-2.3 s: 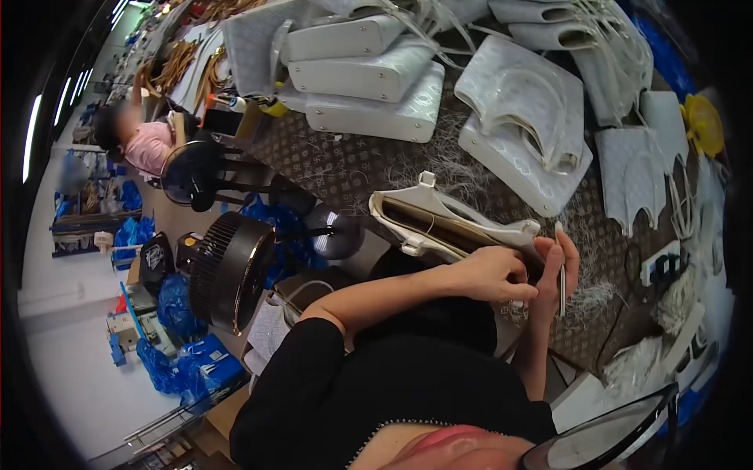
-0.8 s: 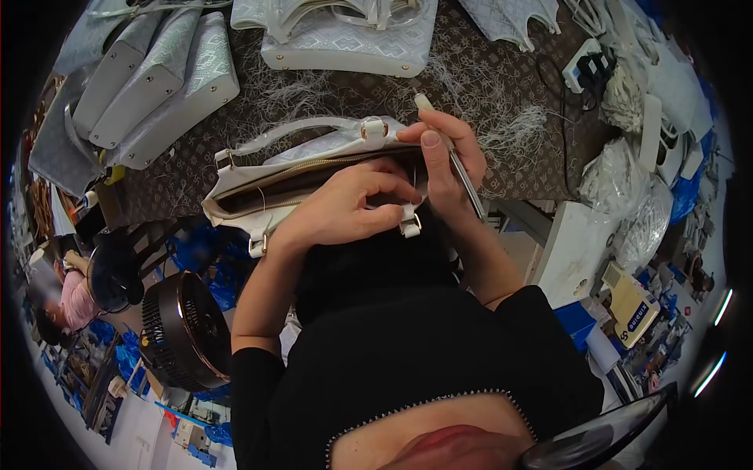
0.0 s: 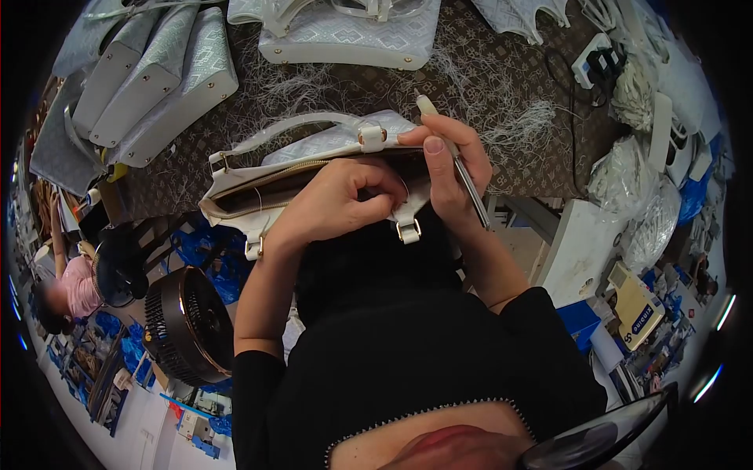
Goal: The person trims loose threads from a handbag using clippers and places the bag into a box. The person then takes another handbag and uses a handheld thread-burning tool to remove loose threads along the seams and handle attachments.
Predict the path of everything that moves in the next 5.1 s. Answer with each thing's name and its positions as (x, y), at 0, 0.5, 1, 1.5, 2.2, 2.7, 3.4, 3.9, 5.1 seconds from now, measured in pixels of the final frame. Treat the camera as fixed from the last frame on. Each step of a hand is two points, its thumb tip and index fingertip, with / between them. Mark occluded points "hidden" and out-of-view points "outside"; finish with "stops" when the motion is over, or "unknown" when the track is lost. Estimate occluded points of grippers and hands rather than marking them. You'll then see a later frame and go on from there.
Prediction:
white and silver thread-burning pen: (456, 162) (456, 160) (454, 159) (454, 160) (456, 161) (485, 152) (487, 202) (482, 203) hidden
left hand: (397, 204)/(398, 200) (399, 205)/(394, 206) (404, 208)/(399, 178) (405, 203)/(389, 198) (334, 184)/(350, 172) (409, 202)/(406, 200) (397, 198)/(395, 197) stops
right hand: (426, 139)/(424, 118) (426, 138)/(424, 116) (427, 138)/(425, 117) (427, 139)/(426, 118) (427, 140)/(426, 119) (501, 150)/(452, 113) (452, 218)/(449, 206) (449, 221)/(441, 208) unknown

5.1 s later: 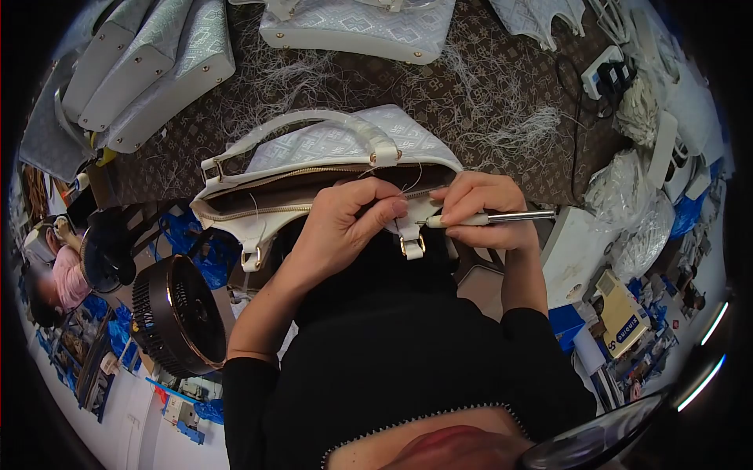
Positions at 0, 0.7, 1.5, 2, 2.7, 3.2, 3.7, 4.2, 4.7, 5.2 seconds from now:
white patterned handbag: (329, 174) (323, 176) (320, 175) (321, 175) (325, 169) (322, 171) (342, 175) (340, 178) (336, 177) (310, 186)
white and silver thread-burning pen: hidden (481, 208) (473, 208) (474, 208) (491, 193) (498, 195) (504, 199) (502, 204) (501, 205) (499, 195)
left hand: (402, 206)/(399, 202) (393, 200)/(393, 197) (393, 198)/(392, 194) (393, 199)/(392, 195) (349, 244)/(342, 233) (403, 226)/(405, 205) (409, 251)/(416, 223) (415, 236)/(410, 230) (406, 218)/(411, 209) (231, 275)/(223, 250)

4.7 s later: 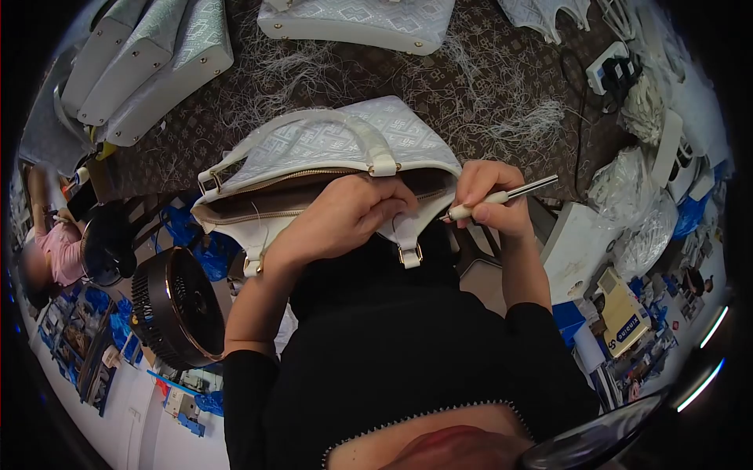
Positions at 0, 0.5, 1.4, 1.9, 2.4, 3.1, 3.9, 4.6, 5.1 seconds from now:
white patterned handbag: (332, 167) (306, 176) (337, 177) (341, 172) (340, 172) (347, 175) stops
white and silver thread-burning pen: (501, 197) (500, 187) (399, 229) (403, 224) (405, 226) (413, 236) stops
left hand: (403, 210)/(409, 200) (224, 266)/(217, 242) (303, 249)/(306, 231) (311, 252)/(310, 244) (262, 236)/(265, 222) (330, 230)/(334, 230) stops
right hand: (475, 213)/(470, 204) (483, 199)/(474, 188) (376, 242)/(367, 230) (378, 239)/(371, 227) (379, 240)/(372, 227) (383, 255)/(367, 236) (380, 256)/(361, 246) stops

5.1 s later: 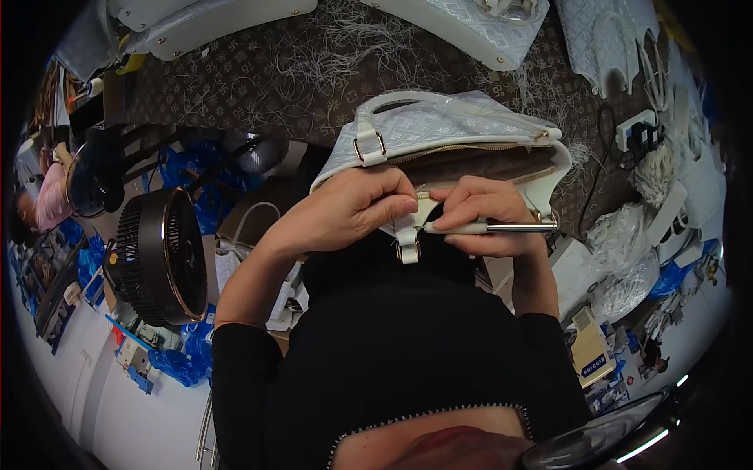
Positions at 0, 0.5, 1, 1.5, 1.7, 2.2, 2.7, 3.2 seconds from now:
white and silver thread-burning pen: (488, 228) (489, 227) (493, 222) (490, 225) (483, 226) (476, 220) stops
left hand: (415, 205)/(406, 206) (415, 203)/(406, 205) (369, 224)/(378, 200) (388, 231)/(389, 220) (385, 229)/(384, 218) stops
right hand: (449, 239)/(439, 226) (450, 240)/(440, 226) (458, 237)/(446, 220) (453, 238)/(441, 221) (444, 241)/(432, 223) (439, 240)/(423, 223) stops

